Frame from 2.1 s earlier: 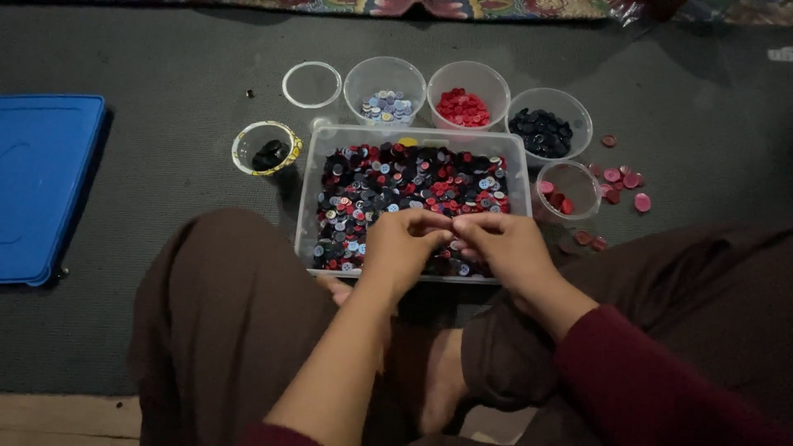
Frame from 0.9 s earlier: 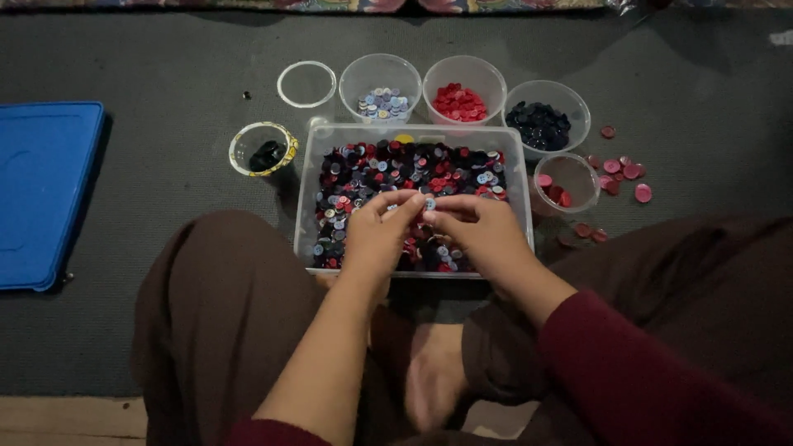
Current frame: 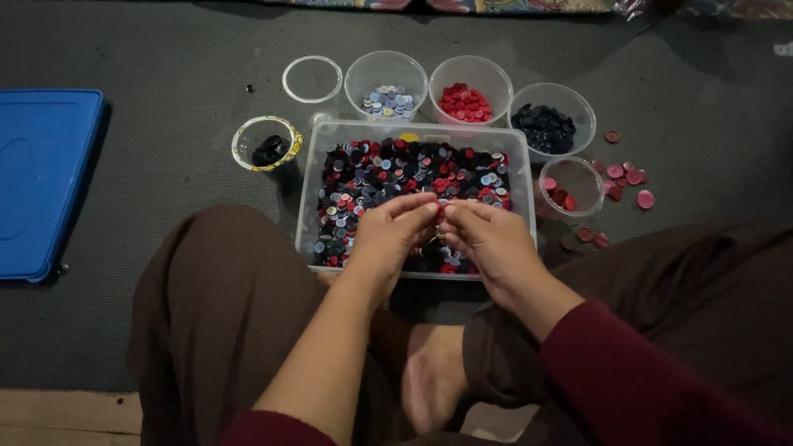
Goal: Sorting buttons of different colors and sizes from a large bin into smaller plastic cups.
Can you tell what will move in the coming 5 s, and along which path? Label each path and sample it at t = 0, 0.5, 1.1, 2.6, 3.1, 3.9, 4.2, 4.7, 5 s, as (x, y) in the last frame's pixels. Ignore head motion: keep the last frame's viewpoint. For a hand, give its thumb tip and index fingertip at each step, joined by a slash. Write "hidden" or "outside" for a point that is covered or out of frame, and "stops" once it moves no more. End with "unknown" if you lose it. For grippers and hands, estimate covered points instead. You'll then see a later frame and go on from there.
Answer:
handful of mixed buttons: hidden hidden hidden (437, 196) (417, 190) (423, 197) hidden hidden hidden
left hand: (434, 211)/(429, 198) (441, 222)/(420, 194) (422, 239)/(418, 220) (437, 224)/(390, 209) (366, 180)/(344, 168) (404, 205)/(393, 179) (399, 218)/(393, 197) (425, 225)/(424, 217) (431, 216)/(430, 207)
right hand: (447, 208)/(447, 205) (446, 224)/(444, 216) (448, 220)/(451, 215) (425, 226)/(430, 208) (460, 197)/(465, 176) (438, 212)/(440, 182) (465, 218)/(466, 189) (460, 240)/(458, 228) (459, 219)/(455, 210)

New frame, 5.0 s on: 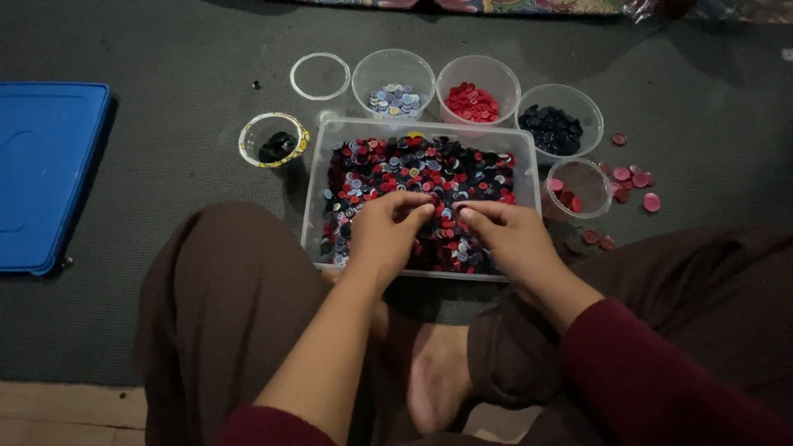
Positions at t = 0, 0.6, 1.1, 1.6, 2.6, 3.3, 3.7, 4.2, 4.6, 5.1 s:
black button: hidden hidden hidden hidden hidden hidden hidden (435, 201) (451, 197) (461, 198)
left hand: (434, 212)/(433, 203) (441, 217)/(436, 206) (436, 217)/(435, 212) (431, 225)/(431, 202) (425, 221)/(419, 213) (446, 228)/(443, 221) (415, 250)/(411, 244) (436, 207)/(429, 195) (450, 209)/(447, 193) (441, 206)/(441, 189)
right hand: (462, 215)/(458, 206) (461, 210)/(460, 207) (459, 221)/(452, 205) (453, 226)/(451, 210) (484, 175)/(489, 186) (447, 225)/(447, 214) (464, 237)/(463, 227) (462, 230)/(459, 213) (459, 201)/(459, 190) (473, 196)/(474, 180)

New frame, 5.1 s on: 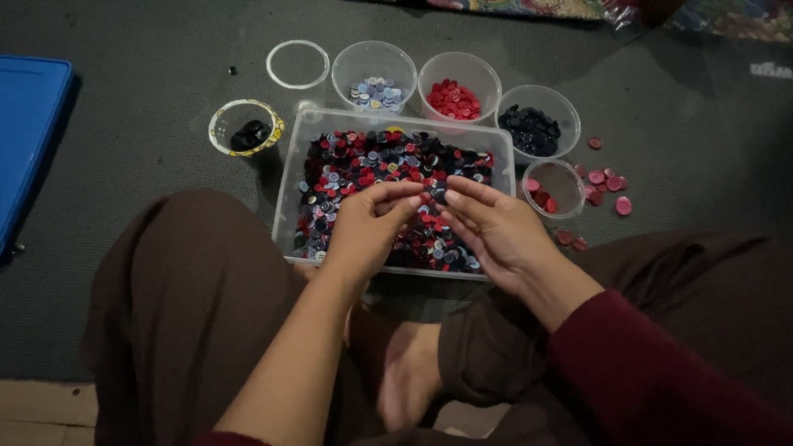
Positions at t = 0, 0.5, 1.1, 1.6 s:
small red button: (424, 197) (408, 205) hidden hidden
left hand: (420, 203)/(421, 186) (399, 198)/(404, 184) (412, 212)/(407, 205) (407, 219)/(408, 190)
right hand: (452, 193)/(455, 178) (458, 200)/(463, 184) (537, 104)/(548, 98) (452, 230)/(447, 213)

